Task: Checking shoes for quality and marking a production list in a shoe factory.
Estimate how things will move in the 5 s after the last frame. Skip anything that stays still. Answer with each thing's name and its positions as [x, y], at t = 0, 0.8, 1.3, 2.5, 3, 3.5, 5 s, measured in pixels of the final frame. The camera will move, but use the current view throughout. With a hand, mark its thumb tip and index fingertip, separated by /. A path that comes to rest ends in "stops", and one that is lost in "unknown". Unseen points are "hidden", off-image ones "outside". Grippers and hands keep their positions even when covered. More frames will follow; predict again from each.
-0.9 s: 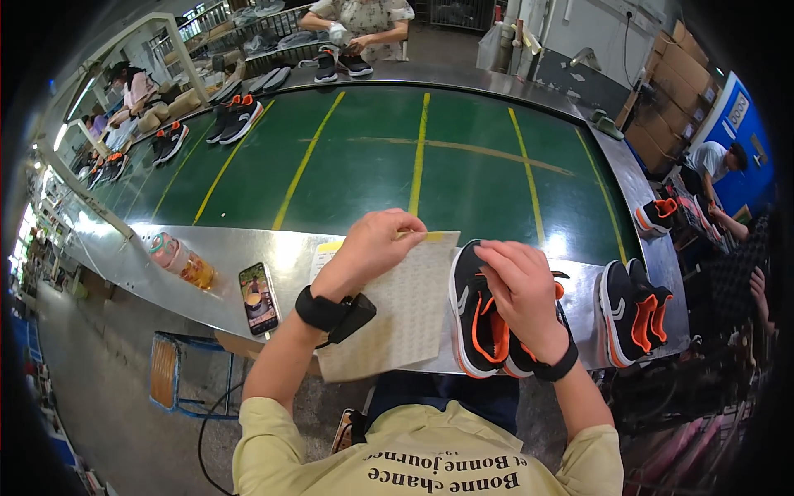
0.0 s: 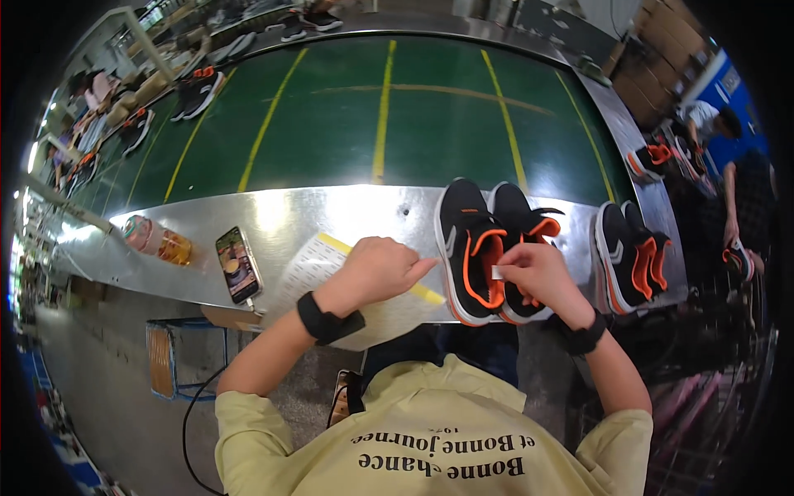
white label sheet with yellow edge: [347, 285] [426, 308] [412, 298] [414, 223] [516, 272] [529, 282] [441, 335]
black and orange left sneaker: [469, 252] [463, 243] [469, 249] [495, 66] stops
black and orange left sneaker: [620, 259] [620, 259] [620, 259] [620, 259] [620, 259] [617, 256] [457, 240]
black and orange right sneaker: [648, 248] [648, 248] [648, 248] [648, 248] [648, 248] [647, 244] [505, 219]
left hand: [434, 262]/[403, 274] [448, 279]/[435, 258] [440, 269]/[427, 253] [393, 176]/[392, 182] [491, 244]/[488, 212] [513, 259]/[501, 244] [463, 321]/[447, 308]
right hand: [502, 270]/[504, 272] [463, 286]/[470, 280] [493, 270]/[489, 260] [444, 209]/[431, 191] [514, 243]/[510, 238] [626, 289]/[642, 276] [499, 301]/[499, 295]

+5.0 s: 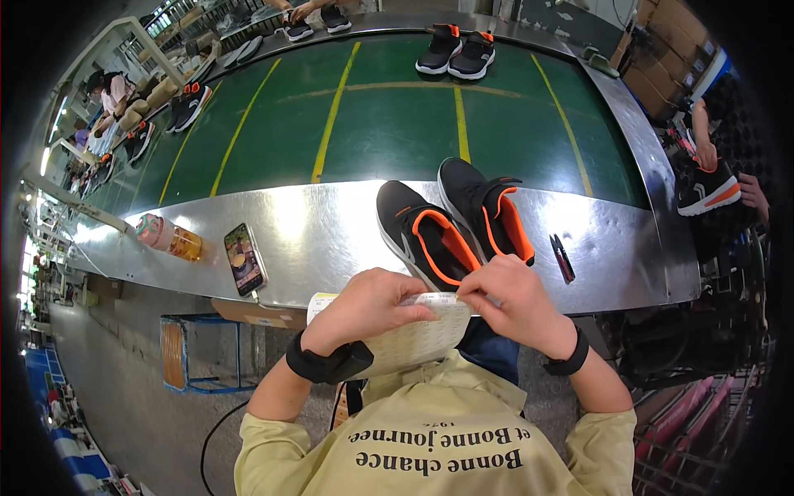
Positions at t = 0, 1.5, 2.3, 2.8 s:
white label sheet with yellow edge: [395, 330] [384, 308] [391, 319] [391, 319]
black and orange left sneaker: [426, 236] [409, 230] [415, 239] [403, 246]
black and orange right sneaker: [486, 213] [486, 213] [479, 225] [489, 249]
left hand: [433, 316]/[419, 303] [407, 302]/[429, 279] [401, 262]/[385, 259] [376, 260]/[380, 258]
right hand: [471, 297]/[469, 291] [440, 281]/[443, 276] [502, 240]/[501, 212] [510, 274]/[501, 254]

